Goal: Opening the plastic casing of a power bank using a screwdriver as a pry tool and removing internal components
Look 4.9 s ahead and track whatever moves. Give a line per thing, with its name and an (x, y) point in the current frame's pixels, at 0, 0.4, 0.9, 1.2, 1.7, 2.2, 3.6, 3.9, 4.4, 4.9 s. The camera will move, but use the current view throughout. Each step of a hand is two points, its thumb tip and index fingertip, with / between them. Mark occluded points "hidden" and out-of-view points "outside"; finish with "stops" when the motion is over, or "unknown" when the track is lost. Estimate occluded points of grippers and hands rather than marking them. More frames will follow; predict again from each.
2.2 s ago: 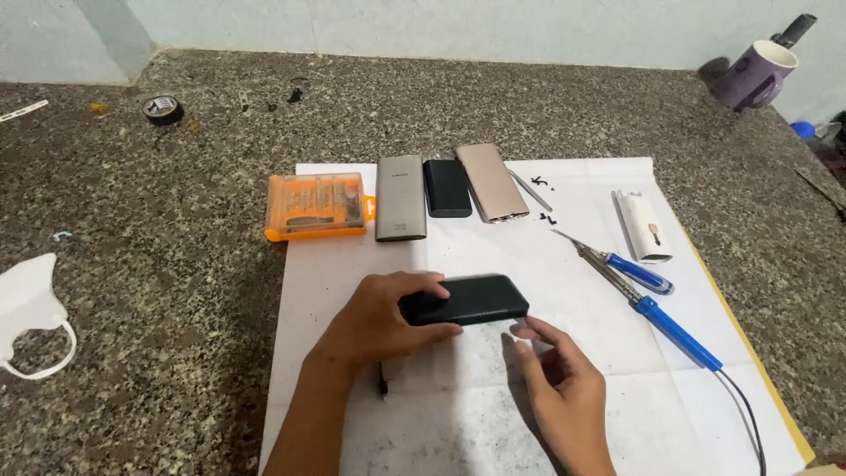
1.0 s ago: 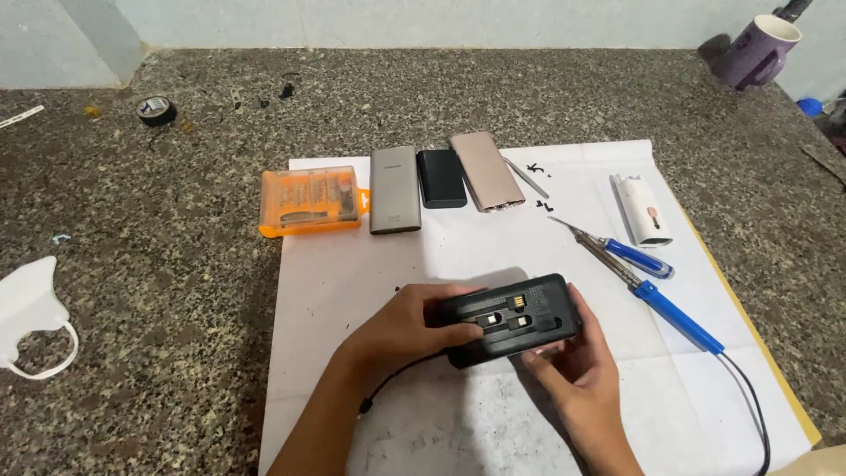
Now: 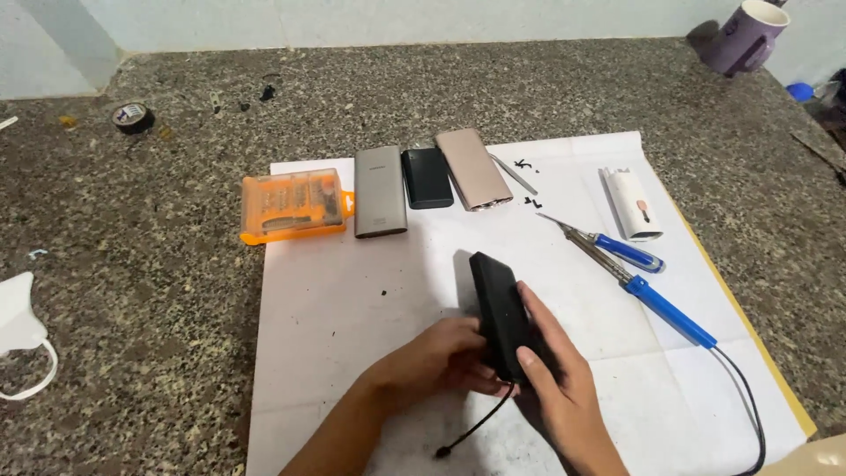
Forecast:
black power bank with built-in cable: (501, 317) (486, 305) (453, 298) stops
blue-handled screwdriver: (599, 239) (599, 239) (595, 241) (600, 233) (514, 383) (561, 441) (555, 473) outside (553, 475) outside
left hand: (494, 342)/(505, 356) (484, 308)/(481, 309) (432, 294)/(437, 264) (422, 283)/(406, 309) (495, 345)/(510, 345) (461, 413)/(511, 399) (525, 427)/(507, 435) (522, 430)/(502, 438) (522, 428)/(506, 447) (517, 433)/(497, 457)
right hand: (523, 346)/(522, 292) (492, 363)/(543, 285) (606, 252)/(617, 220) (611, 238)/(598, 228) (525, 403)/(521, 352) (551, 449)/(535, 430) (539, 475)/(540, 463) outside/(540, 449) (538, 473)/(544, 439) outside/(525, 460)

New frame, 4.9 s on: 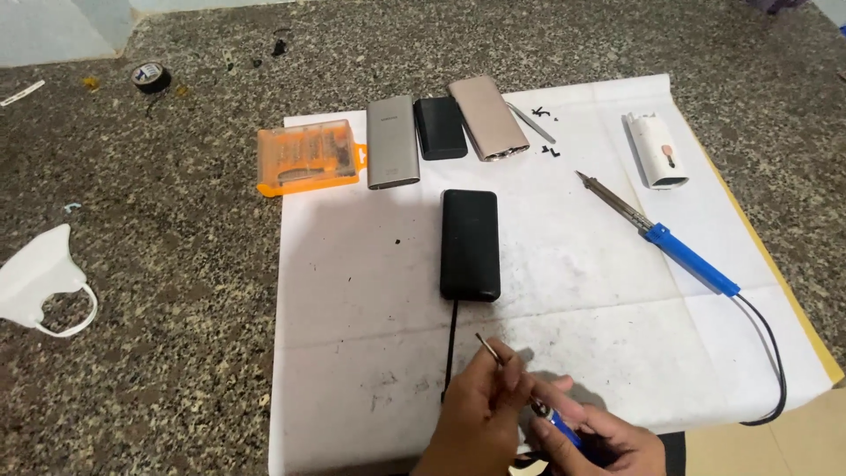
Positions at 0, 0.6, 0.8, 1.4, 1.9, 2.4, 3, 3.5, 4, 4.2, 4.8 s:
black power bank with built-in cable: (471, 245) (471, 245) (471, 245) (471, 245) (471, 245) (471, 245) (471, 245) (471, 245) (471, 245) (471, 245) (490, 283)
blue-handled screwdriver: (545, 411) (551, 419) (552, 419) (538, 429) (563, 440) (562, 436) (552, 457) (530, 452) (570, 321) (592, 263) (580, 258)
left hand: (528, 367)/(508, 388) (532, 360)/(524, 351) (534, 364)/(522, 353) (507, 377)/(492, 378) (520, 388)/(484, 376) (536, 395)/(506, 388) (531, 408)/(511, 424) (517, 414)/(491, 416) (510, 333)/(470, 276) (512, 292)/(450, 230) (495, 337)/(474, 286)
right hand: (532, 419)/(537, 399) (552, 430)/(524, 413) (550, 433)/(532, 408) (521, 444)/(516, 428) (544, 461)/(536, 425) (544, 445)/(530, 424) (535, 455)/(517, 456) (513, 453)/(507, 442) (561, 335)/(558, 310) (594, 306)/(617, 260) (511, 276)/(531, 232)

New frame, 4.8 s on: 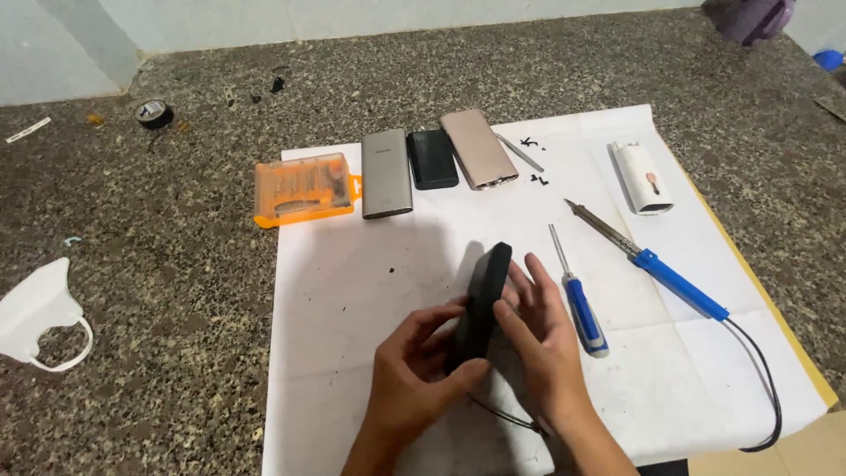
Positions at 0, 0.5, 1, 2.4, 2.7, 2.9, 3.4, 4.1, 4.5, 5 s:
black power bank with built-in cable: (484, 309) (495, 326) (509, 322) (444, 298) stops
blue-handled screwdriver: (572, 284) (572, 284) (572, 284) (572, 284) (572, 284) (569, 287) (557, 344) (551, 355) stops
left hand: (488, 365)/(467, 314) (518, 415)/(491, 330) (515, 400)/(498, 339) unknown
right hand: (503, 304)/(522, 260) (512, 311)/(510, 270) (535, 296)/(506, 285) (513, 320)/(504, 310) (576, 318)/(601, 282) (573, 317)/(589, 286) (549, 350)/(541, 323) (548, 372)/(537, 358) (551, 360)/(542, 349) (551, 362)/(542, 355)

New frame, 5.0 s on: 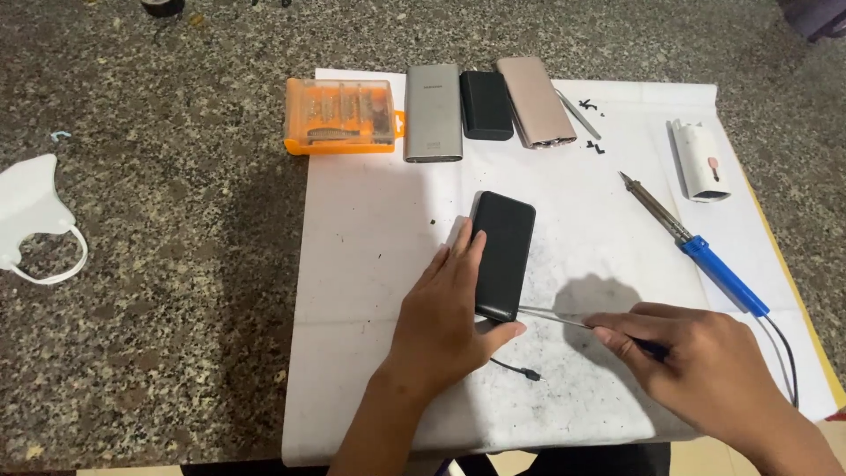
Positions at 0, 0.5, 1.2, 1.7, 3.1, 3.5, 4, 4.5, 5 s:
blue-handled screwdriver: (601, 329) (603, 334) (602, 337) (602, 338) (564, 347) (584, 351) (587, 350) (578, 346) (573, 346)
left hand: (520, 332)/(483, 236) (520, 334)/(483, 235) (518, 334)/(483, 236) (518, 332)/(483, 236) (517, 327)/(474, 228) (514, 325)/(475, 229) (515, 325)/(476, 230) (515, 320)/(471, 228) (512, 320)/(467, 226)
right hand: (603, 336)/(589, 328) (602, 340)/(588, 330) (601, 347)/(586, 336) (602, 349)/(587, 336) (560, 352)/(544, 334) (577, 358)/(561, 336) (582, 355)/(570, 338) (576, 337)/(561, 335) (575, 332)/(551, 336)

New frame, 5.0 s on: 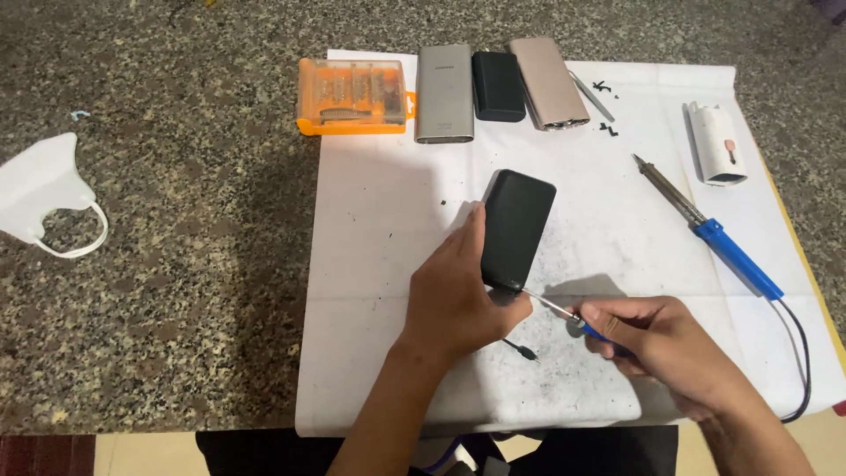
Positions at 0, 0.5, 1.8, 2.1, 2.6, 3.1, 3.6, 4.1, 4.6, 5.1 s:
blue-handled screwdriver: (583, 324) (612, 314) (610, 285) (612, 295) (611, 295) (616, 285) (611, 289) (612, 283) (614, 280) (617, 269)
left hand: (522, 298)/(479, 204) (516, 299)/(482, 206) (519, 296)/(484, 206) (525, 295)/(486, 206) (526, 292)/(487, 205) (525, 288)/(499, 216) stops
right hand: (585, 311)/(561, 316) (616, 316)/(601, 307) (604, 288)/(598, 289) (604, 302)/(599, 290) (606, 303)/(600, 292) (607, 291)/(601, 280) (604, 293)/(593, 289) (606, 284)/(592, 270) (608, 280)/(593, 266) (617, 270)/(603, 260)

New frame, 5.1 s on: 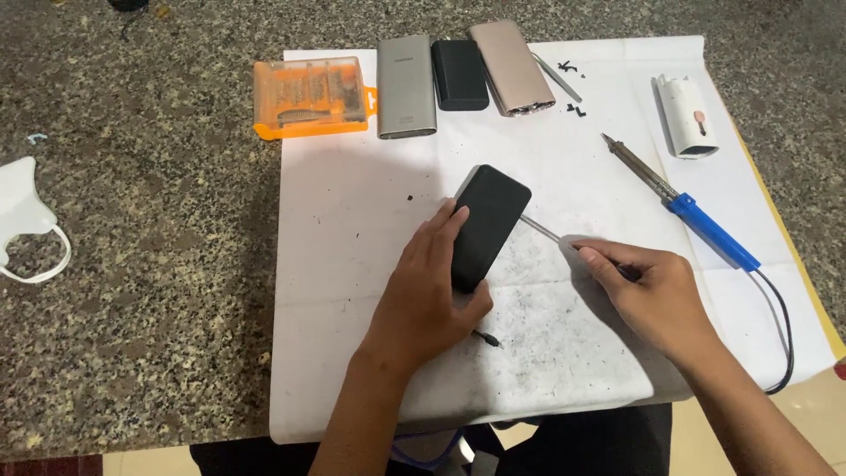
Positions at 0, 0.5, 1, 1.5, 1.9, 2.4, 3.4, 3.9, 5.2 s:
black power bank with built-in cable: (484, 229) (484, 228) (492, 226) (462, 247) (466, 248) (466, 249) (464, 249) (466, 248) (487, 259)
blue-handled screwdriver: (587, 254) (588, 250) (593, 251) (612, 289) (602, 303) (600, 303) (597, 293) (599, 296) (611, 306)
left hand: (485, 286)/(464, 211) (484, 285)/(466, 213) (486, 285)/(469, 212) (390, 262)/(450, 190) (496, 295)/(496, 220) (502, 289)/(493, 225) (501, 291)/(493, 225) (504, 291)/(493, 225) (483, 316)/(520, 277)
right hand: (587, 255)/(573, 246) (584, 247)/(574, 240) (590, 246)/(584, 238) (607, 288)/(590, 280) (596, 303)/(581, 294) (593, 307)/(578, 295) (574, 295)/(586, 298) (573, 293)/(585, 295) (587, 314)/(605, 314)

